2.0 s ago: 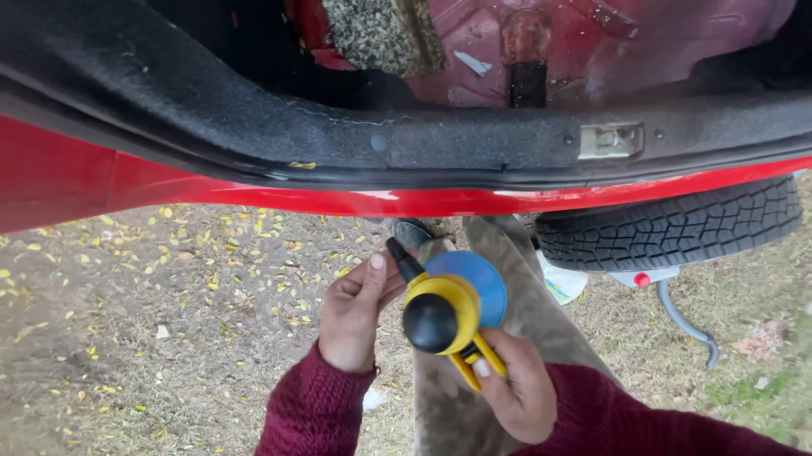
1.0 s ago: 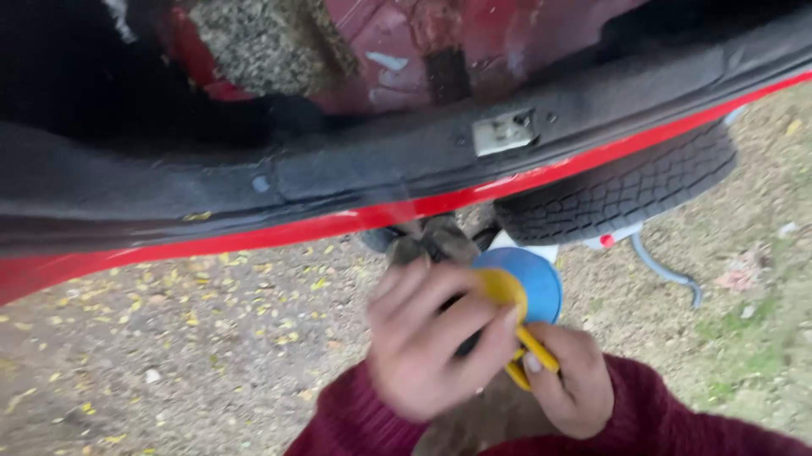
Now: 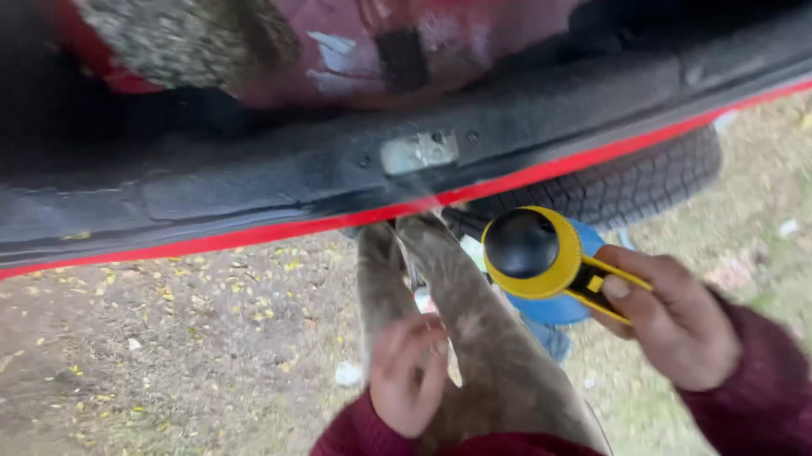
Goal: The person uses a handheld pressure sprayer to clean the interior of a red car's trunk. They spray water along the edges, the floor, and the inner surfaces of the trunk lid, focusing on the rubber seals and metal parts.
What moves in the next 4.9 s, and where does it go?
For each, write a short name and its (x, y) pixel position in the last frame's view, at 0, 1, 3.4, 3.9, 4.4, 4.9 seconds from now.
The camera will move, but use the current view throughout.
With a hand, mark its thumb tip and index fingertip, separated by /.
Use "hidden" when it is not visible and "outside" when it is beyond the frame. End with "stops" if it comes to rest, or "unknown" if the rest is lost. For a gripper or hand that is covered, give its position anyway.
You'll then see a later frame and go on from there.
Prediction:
blue and yellow pressure sprayer: (543, 263) (380, 8) outside outside (672, 128) outside
left hand: (433, 364)/(435, 348) (437, 342)/(434, 338) (82, 285)/(103, 263) (118, 202)/(169, 180) (269, 418)/(305, 398) outside
right hand: (622, 296)/(606, 264) outside outside outside (755, 162)/(708, 150) outside

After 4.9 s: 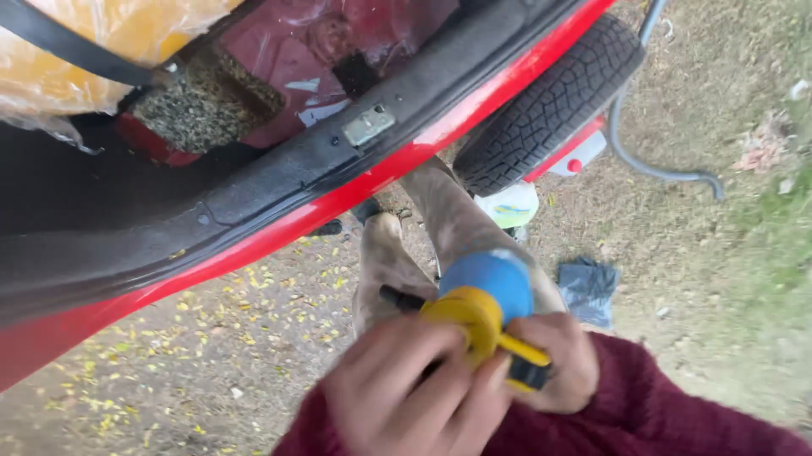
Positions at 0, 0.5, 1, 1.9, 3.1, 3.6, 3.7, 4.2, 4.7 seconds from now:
blue and yellow pressure sprayer: (475, 312) (537, 396) (536, 410) (648, 285) outside outside outside outside outside
left hand: (483, 364)/(464, 382) outside outside (697, 313)/(709, 297) outside outside outside outside outside
right hand: (489, 377)/(502, 357) (497, 426)/(503, 407) (495, 427)/(498, 402) (555, 345)/(565, 329) outside outside outside outside outside

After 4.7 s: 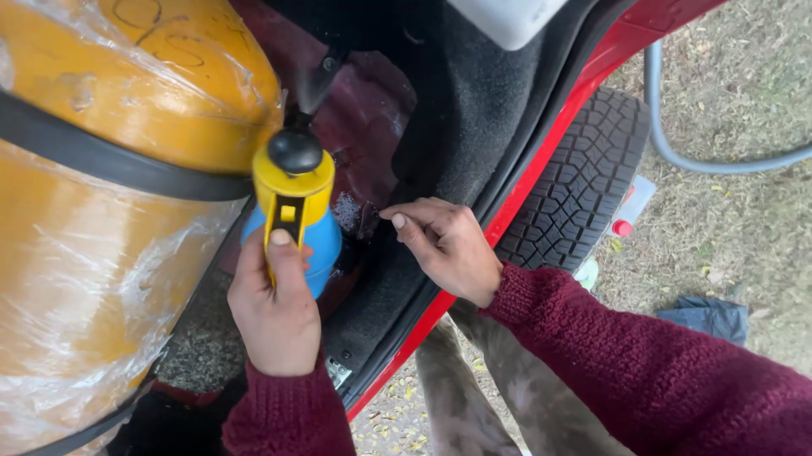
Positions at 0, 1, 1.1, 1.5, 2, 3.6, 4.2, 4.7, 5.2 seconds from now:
blue and yellow pressure sprayer: (293, 209) (273, 288) (249, 293) (186, 259) (176, 256) (268, 317) (299, 333) (399, 350) (528, 371)
left hand: (272, 240)/(286, 230) (283, 329)/(291, 313) (273, 336)/(282, 315) (198, 347)/(199, 310) (231, 362)/(240, 312) (285, 375)/(287, 349) (300, 433)/(297, 419) unknown
right hand: (400, 226)/(387, 215) (268, 272)/(262, 251) (235, 286)/(219, 267) (111, 295)/(84, 269) (91, 338)/(18, 314) (270, 343)/(260, 329) (302, 408)/(327, 373) unknown

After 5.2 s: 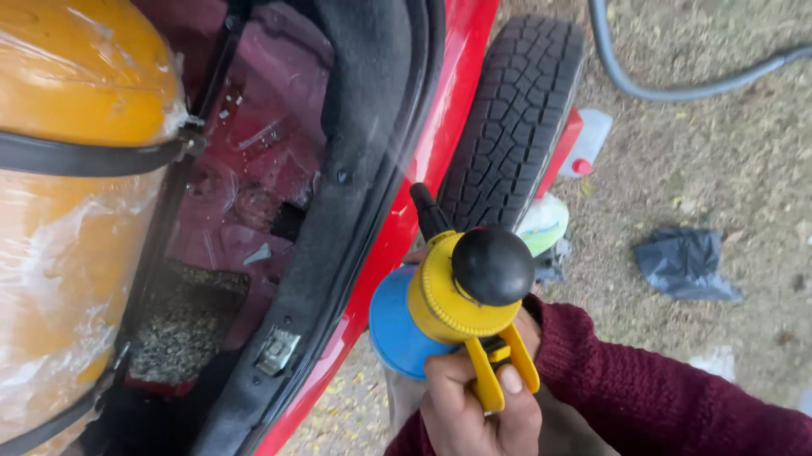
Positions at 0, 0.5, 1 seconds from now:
blue and yellow pressure sprayer: (444, 301) (476, 277) (497, 275)
left hand: (515, 367)/(485, 360) (576, 406)/(523, 359) (577, 350)/(543, 340)

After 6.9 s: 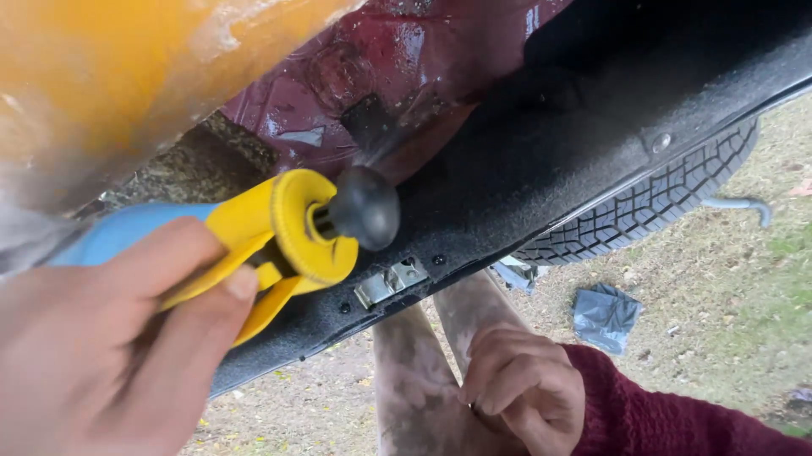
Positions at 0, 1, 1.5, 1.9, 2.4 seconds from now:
blue and yellow pressure sprayer: (235, 238) (355, 203) (373, 166) (339, 179) (204, 281)
left hand: (236, 287)/(245, 276) (357, 253)/(340, 242) (374, 227)/(357, 215) (344, 215)/(327, 210) (267, 282)/(245, 277)
right hand: (506, 395)/(496, 402) (494, 445)/(490, 450) (488, 435)/(491, 444) (488, 431)/(492, 442) (495, 426)/(492, 430)

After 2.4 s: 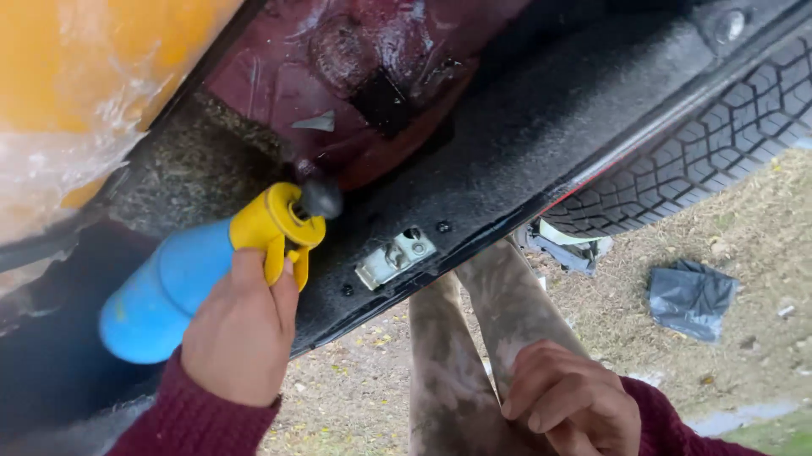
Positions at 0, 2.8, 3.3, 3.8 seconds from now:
blue and yellow pressure sprayer: (222, 260) (302, 201) (239, 281) outside
left hand: (285, 259)/(264, 256) (277, 214)/(257, 207) (328, 316)/(308, 297) unknown
right hand: (547, 414)/(544, 419) outside outside outside

